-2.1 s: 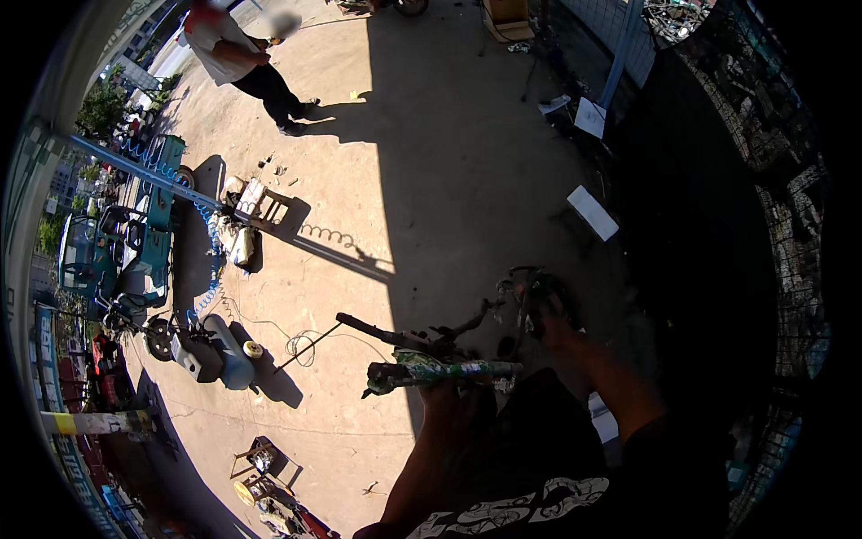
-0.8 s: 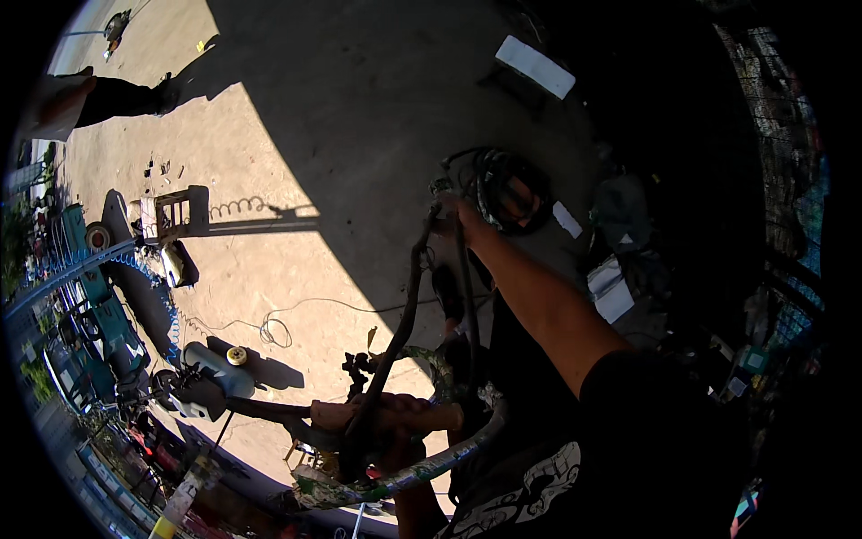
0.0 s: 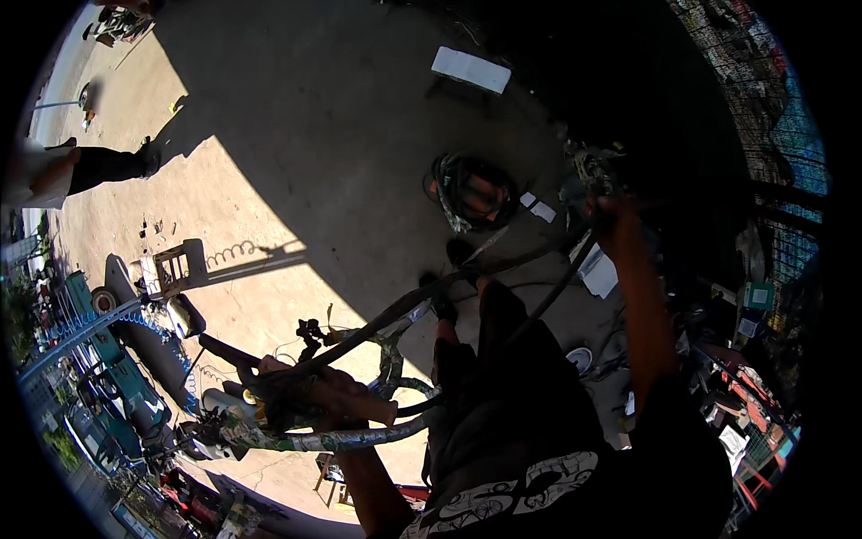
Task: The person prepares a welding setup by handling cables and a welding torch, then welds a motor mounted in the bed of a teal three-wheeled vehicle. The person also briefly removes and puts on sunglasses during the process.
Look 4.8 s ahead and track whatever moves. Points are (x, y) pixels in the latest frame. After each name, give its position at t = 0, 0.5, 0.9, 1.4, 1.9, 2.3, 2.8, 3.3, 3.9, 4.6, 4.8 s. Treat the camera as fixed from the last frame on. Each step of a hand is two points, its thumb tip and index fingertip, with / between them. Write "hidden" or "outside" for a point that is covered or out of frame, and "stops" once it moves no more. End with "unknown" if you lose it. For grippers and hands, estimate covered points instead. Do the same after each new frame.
welding torch with wooden handle: (303, 384) (317, 405) (284, 442) (268, 487) (288, 476) (298, 490) (297, 455) (231, 499) (231, 453) outside outside
welding cable wrapped in green-white tape: (350, 438) (321, 450) (291, 483) (310, 516) (312, 489) (332, 514) (322, 521) outside (287, 530) outside outside
left hand: (315, 399)/(317, 366) (338, 427)/(305, 369) (320, 475)/(281, 420) (315, 513)/(284, 473) (340, 512)/(314, 460) (307, 485)/(327, 458) (298, 468)/(332, 451) (234, 507)/(241, 483) (270, 491)/(251, 436) outside/(270, 510) outside/(265, 509)
right hand: (603, 199)/(593, 191) (409, 431)/(393, 394) (362, 452)/(338, 424) (375, 402)/(368, 377) (362, 263)/(370, 303) (347, 243)/(354, 255) (425, 80)/(408, 90) (600, 116)/(596, 118) (479, 405)/(488, 384) (357, 523)/(352, 512) (360, 538)/(350, 520)

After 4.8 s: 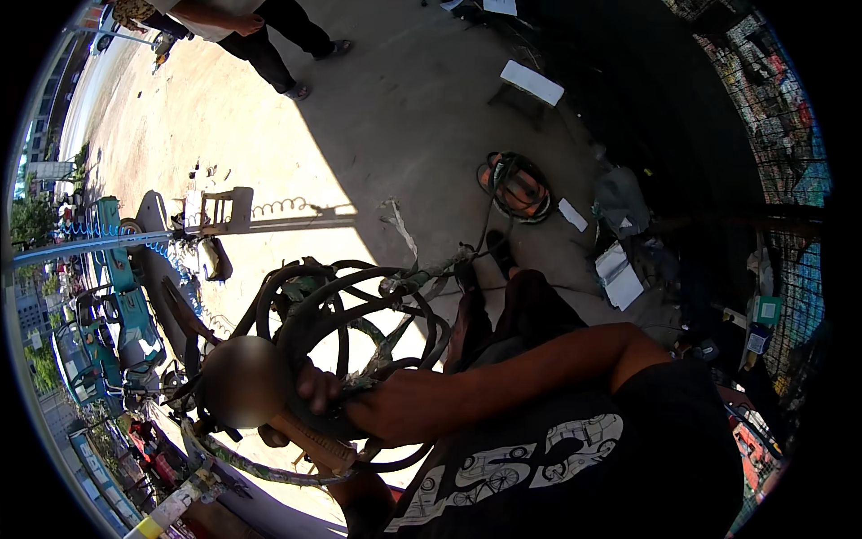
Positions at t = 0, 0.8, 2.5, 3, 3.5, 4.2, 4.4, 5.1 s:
welding torch with wooden handle: (290, 424) (218, 532) (226, 367) (242, 409) (195, 421) (207, 472) (191, 445) (109, 299)
welding cable wrapped in green-white tape: (276, 472) (309, 440) (302, 476) (316, 499) outside (179, 469) (168, 431) (139, 296)
left hand: (281, 449)/(284, 362) (203, 495)/(186, 463) (220, 397)/(228, 321) (238, 431)/(236, 376) (196, 432)/(189, 402) (211, 480)/(200, 461) (191, 451)/(184, 434) (109, 305)/(111, 289)
right hand: (375, 441)/(370, 413) (413, 204)/(404, 220) unknown

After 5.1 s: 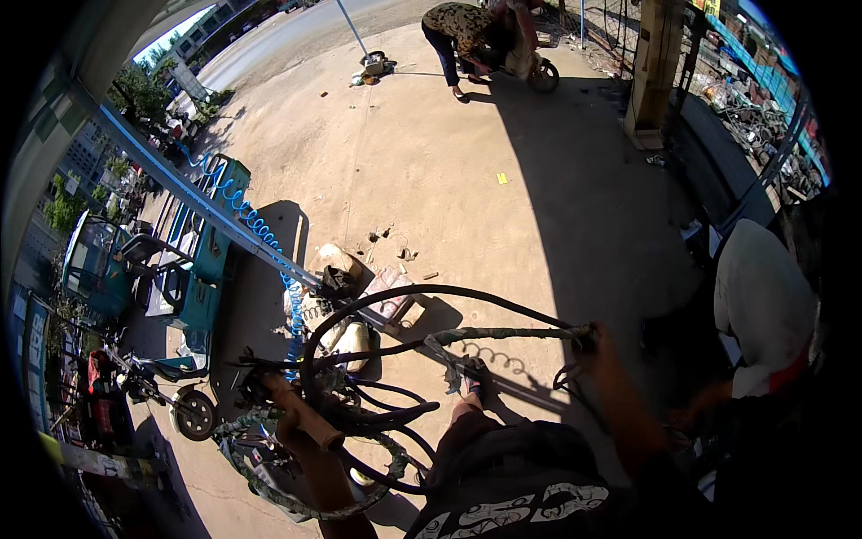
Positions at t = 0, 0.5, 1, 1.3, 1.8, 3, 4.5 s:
welding torch with wooden handle: (285, 398) (348, 196) (361, 129) (333, 113) (325, 109) (320, 93) (283, 113)
welding cable wrapped in green-white tape: (364, 431) (308, 318) (314, 222) (302, 147) (337, 118) (328, 90) (297, 114)
left hand: (286, 412)/(293, 378) (349, 202)/(361, 187) (368, 133)/(373, 130) (335, 115)/(340, 113) (338, 115)/(339, 111) (337, 91)/(339, 92) (296, 112)/(289, 118)
right hand: (593, 322)/(589, 328) (583, 266)/(573, 273) (536, 212)/(529, 213) (500, 159)/(493, 161) (431, 127)/(430, 133) (337, 80)/(340, 87) (292, 106)/(282, 117)

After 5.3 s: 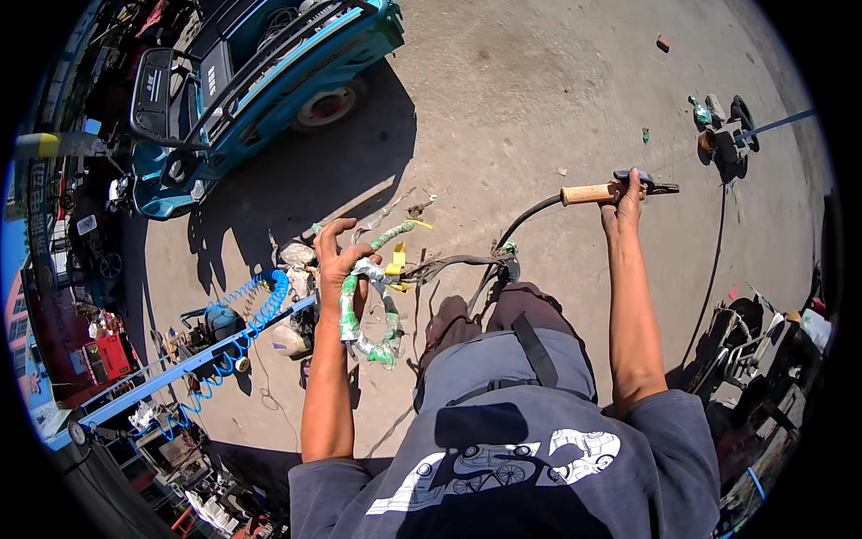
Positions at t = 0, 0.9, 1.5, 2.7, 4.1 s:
welding torch with wooden handle: (613, 191) (657, 215) (658, 216) (465, 104) (400, 115)
welding cable wrapped in green-white tape: (366, 296) (289, 257) (259, 241) (255, 192) (388, 151)
left hand: (379, 258)/(373, 251) (267, 231)/(251, 235) (230, 231)/(234, 222) (265, 189)/(252, 183) (345, 150)/(375, 137)
right hand: (633, 171)/(627, 179) (673, 196)/(665, 203) (671, 197)/(660, 206) (474, 72)/(457, 90) (401, 112)/(391, 138)

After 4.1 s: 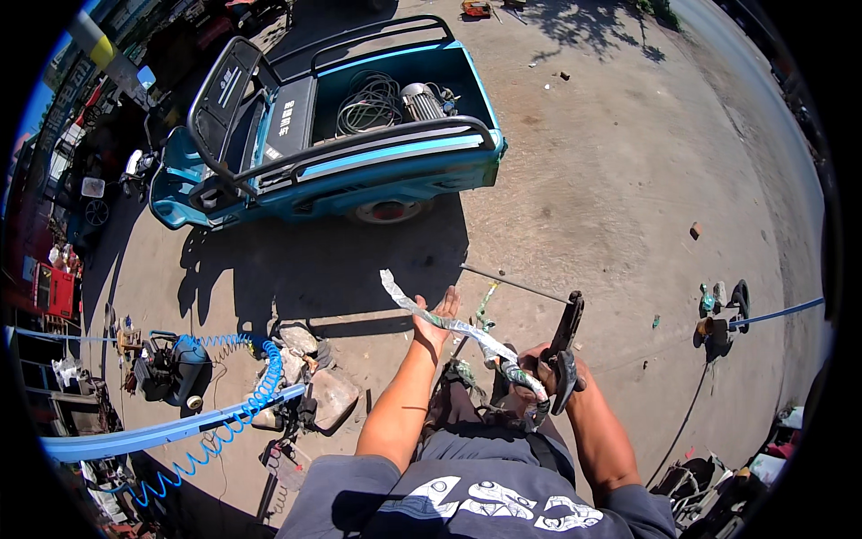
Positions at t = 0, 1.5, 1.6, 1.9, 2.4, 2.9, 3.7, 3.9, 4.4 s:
welding torch with wooden handle: (555, 364) (653, 369) (648, 372) (614, 365) (560, 314) (567, 287) (514, 297) (503, 299) (491, 307)
welding cable wrapped in green-white tape: (488, 344) (495, 311) (482, 325) (452, 323) (363, 331) (342, 333) (396, 357) (392, 355) (383, 360)
left hand: (417, 295)/(450, 293) (358, 256)/(362, 262) (354, 253)/(360, 261) (316, 267)/(321, 267) (272, 280)/(284, 287) (268, 309)/(292, 322) (369, 356)/(376, 364) (370, 360)/(376, 373) (373, 374)/(379, 389)
right hand: (564, 370)/(533, 375) (654, 354)/(629, 375) (653, 350)/(629, 373) (639, 333)/(618, 355) (582, 301)/(572, 300) (569, 280)/(571, 291) (514, 312)/(527, 308) (510, 315)/(519, 311) (455, 333)/(458, 336)

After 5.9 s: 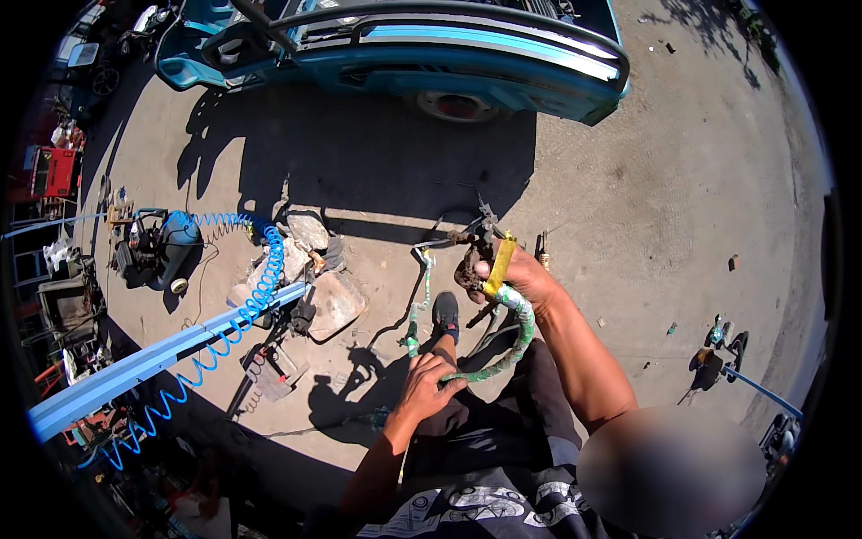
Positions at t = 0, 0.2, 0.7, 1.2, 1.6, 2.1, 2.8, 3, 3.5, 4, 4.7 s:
welding cable wrapped in green-white tape: (498, 361) (499, 355) (517, 369) (565, 413) (585, 404) (528, 404) (503, 425) (499, 437) (496, 432) (491, 416) (498, 412)
left hand: (467, 382)/(455, 374) (457, 367)/(445, 358) (422, 342)/(402, 271) (427, 346)/(446, 307) (421, 331)/(452, 310) (481, 396)/(489, 375) (457, 395)/(472, 377) (453, 423)/(480, 416) (397, 415)/(423, 369) (418, 373)/(472, 344) (464, 428)/(441, 399)
right hand: (478, 267)/(472, 263) (489, 283)/(478, 268) (475, 360)/(462, 325) (537, 366)/(526, 323) (561, 332)/(548, 293) (513, 352)/(511, 331) (510, 443)/(507, 420) (500, 423)/(518, 403) (522, 430)/(547, 413) (521, 423)/(517, 401) (519, 428)/(526, 379)

